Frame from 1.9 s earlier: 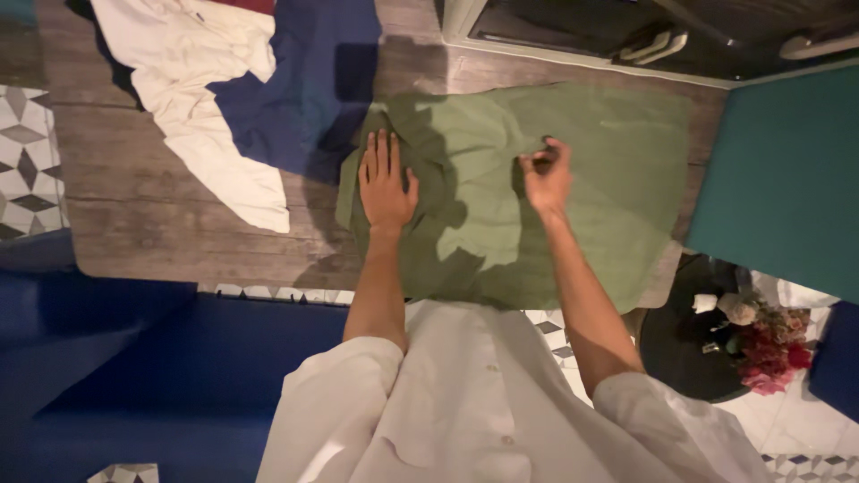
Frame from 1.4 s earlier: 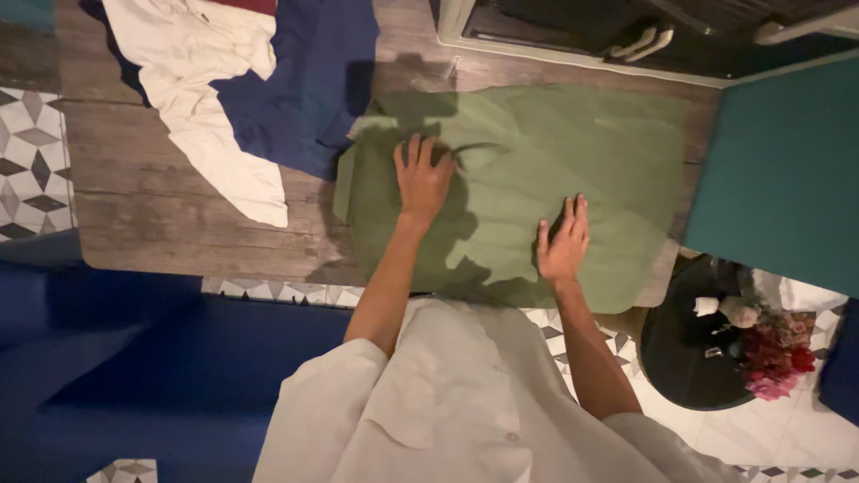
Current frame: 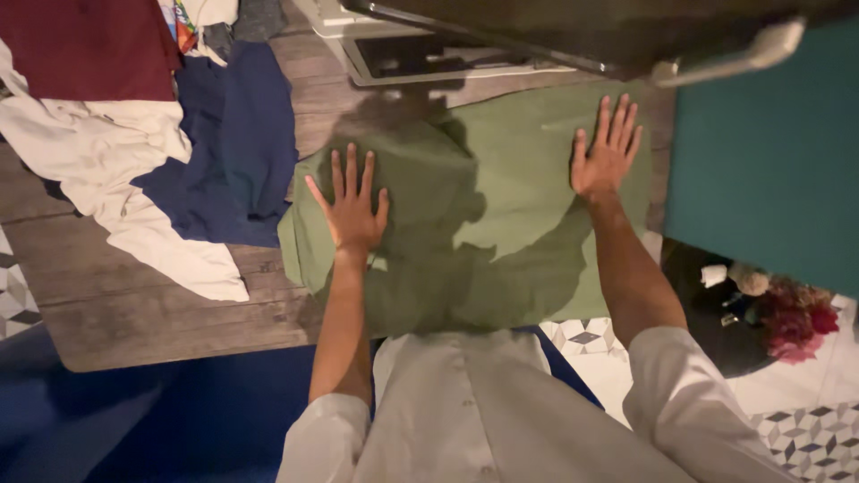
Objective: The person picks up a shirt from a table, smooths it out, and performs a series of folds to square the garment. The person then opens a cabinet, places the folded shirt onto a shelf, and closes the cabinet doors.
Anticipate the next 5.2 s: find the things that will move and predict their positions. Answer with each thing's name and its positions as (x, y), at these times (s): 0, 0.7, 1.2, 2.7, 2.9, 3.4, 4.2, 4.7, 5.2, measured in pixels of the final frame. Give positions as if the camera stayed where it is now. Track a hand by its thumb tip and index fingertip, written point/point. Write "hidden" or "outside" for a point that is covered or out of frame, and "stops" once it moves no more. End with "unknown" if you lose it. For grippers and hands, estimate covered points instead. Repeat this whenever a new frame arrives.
olive green shirt: (470, 215) (465, 196) (466, 207) (451, 210) (451, 210) (451, 210) (454, 216) (458, 218) (461, 245)
left hand: (382, 190)/(368, 151) (376, 166)/(363, 122) (364, 295)/(323, 273) (356, 310)/(329, 287) (355, 315)/(325, 295) (345, 324)/(313, 319) (343, 314)/(340, 311) (340, 322)/(317, 320) (339, 371)/(344, 346)
right hand: (580, 131)/(609, 97) (583, 111)/(615, 79) (570, 264)/(616, 236) (560, 290)/(595, 257) (555, 289)/(594, 255) (556, 276)/(597, 249) (574, 293)/(630, 293) (594, 298)/(597, 305) (606, 323)/(605, 314)

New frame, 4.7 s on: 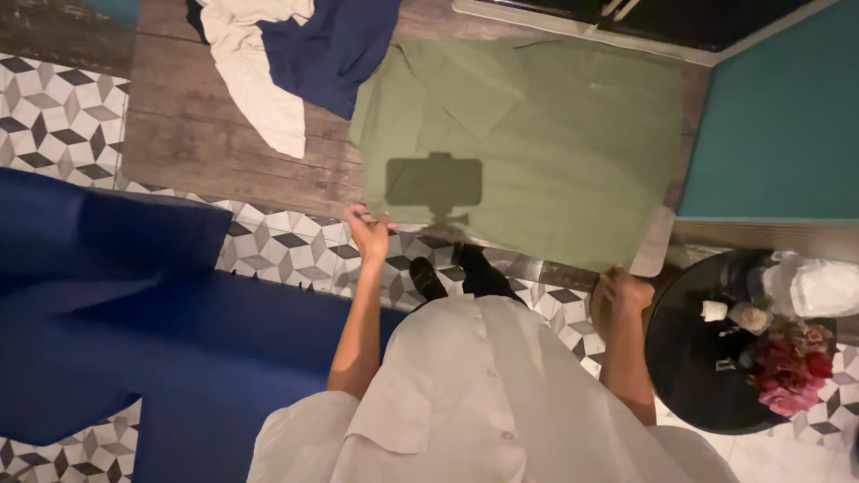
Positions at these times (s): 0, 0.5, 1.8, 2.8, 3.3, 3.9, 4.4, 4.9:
olive green shirt: (521, 150) (522, 160) (516, 138) (508, 128) (512, 125) (505, 169) (514, 173) (513, 177)
left hand: (387, 210)/(367, 203) (381, 235)/(394, 214) (383, 142)/(378, 131) (424, 148)/(396, 115) (427, 143)/(399, 108) (416, 190)/(400, 154) (404, 201)/(391, 165) (426, 137)/(414, 89)
right hand: (618, 263)/(618, 274) (626, 279)/(628, 271) (646, 192)/(652, 200) (588, 175)/(632, 156) (590, 171)/(633, 152) (585, 216)/(623, 191) (599, 230)/(628, 206) (637, 174)/(664, 133)

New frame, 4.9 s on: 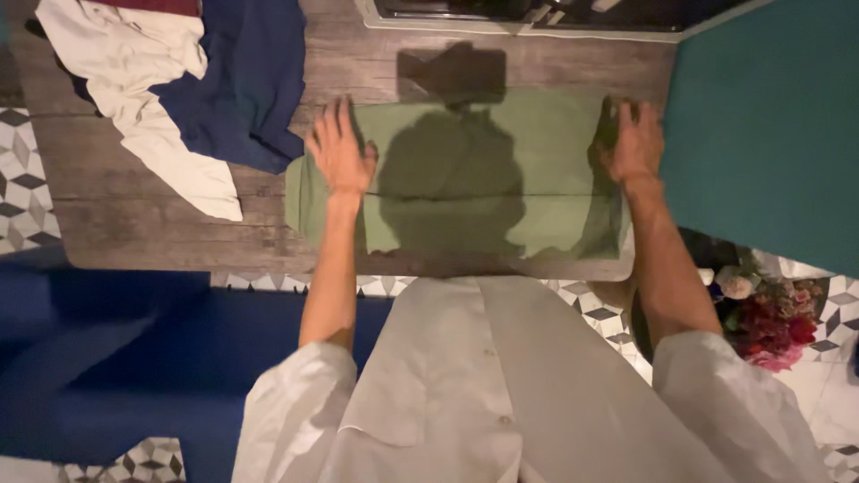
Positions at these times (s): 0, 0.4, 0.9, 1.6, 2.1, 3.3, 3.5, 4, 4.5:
left hand: (370, 149)/(345, 102) (366, 129)/(369, 95) (359, 143)/(361, 127) (371, 176)/(366, 156) (449, 168)/(433, 132) (406, 163)/(386, 129) (373, 153)/(351, 122) (401, 147)/(366, 117) (373, 149)/(348, 121)
right hand: (597, 148)/(618, 102) (611, 113)/(615, 95) (640, 140)/(641, 146) (607, 194)/(615, 165) (529, 171)/(565, 136) stops

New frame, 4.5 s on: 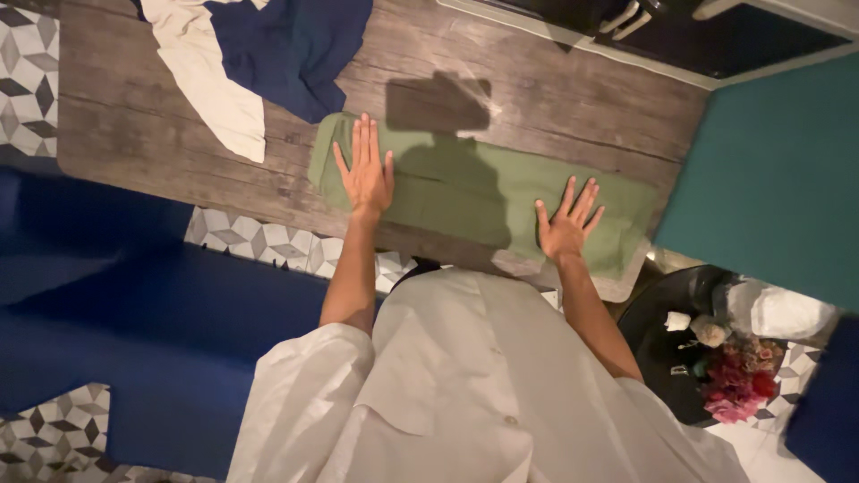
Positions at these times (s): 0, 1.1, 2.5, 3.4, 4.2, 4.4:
olive green shirt: (481, 193) (480, 190) (464, 188) (482, 221) (493, 228) (493, 228)
left hand: (389, 153)/(371, 121) (441, 167)/(425, 129) (437, 182)/(437, 149) (406, 210)/(402, 174) (515, 207)/(530, 180) (559, 225)/(587, 191)
right hand: (539, 203)/(576, 178) (536, 204)/(573, 180) (481, 215)/(495, 181) (547, 262)/(592, 246) (550, 282)/(590, 273) (547, 282)/(586, 273)

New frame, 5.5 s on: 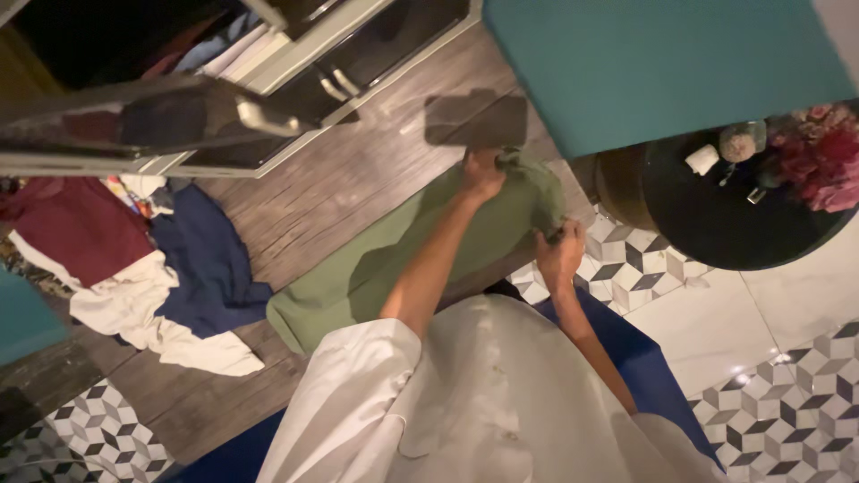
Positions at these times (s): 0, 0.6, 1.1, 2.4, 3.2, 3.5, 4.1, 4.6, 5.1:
olive green shirt: (413, 247) (441, 260) (433, 257) (424, 269) (426, 266) (411, 271) (411, 285) (408, 289) (416, 296)
left hand: (504, 165)/(502, 146) (465, 173)/(472, 165) (415, 221)/(423, 209) (480, 243)/(478, 209) (503, 227)/(496, 189) (496, 225)/(489, 189) (481, 259)/(452, 241) (486, 281)/(454, 273) (440, 304)/(419, 305)
right hand: (539, 231)/(558, 224) (534, 246)/(545, 242) (480, 295)/(465, 262) (479, 280)/(493, 246) (492, 281)/(502, 239) (501, 254)/(497, 235) (497, 242)/(490, 228) (479, 225)/(454, 207) (453, 220)/(433, 206)

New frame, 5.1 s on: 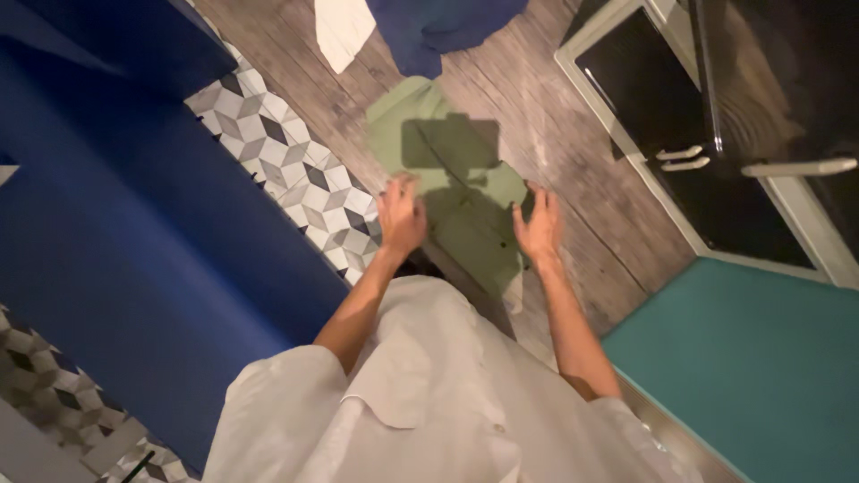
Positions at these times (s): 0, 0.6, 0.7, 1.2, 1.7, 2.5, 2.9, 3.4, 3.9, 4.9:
olive green shirt: (450, 185) (461, 201) (463, 202) (463, 198) (479, 192) (501, 205) (509, 208) (505, 206) (511, 202) (511, 203)
left hand: (421, 202)/(418, 179) (407, 172)/(391, 159) (409, 173)/(393, 166) (411, 178)/(386, 154) (430, 190)/(416, 173) (486, 259)/(502, 242) (493, 263)/(504, 245) (488, 264)/(500, 249) (505, 244)/(512, 224) (498, 245)/(521, 212)
right hand: (515, 207)/(530, 184) (452, 133)/(459, 107) (456, 134)/(463, 115) (459, 133)/(472, 122) (501, 130)/(492, 104) (568, 205)/(555, 197) (554, 211)/(559, 211) (557, 210)/(562, 209) (553, 211)/(569, 196) (520, 221)/(557, 197)

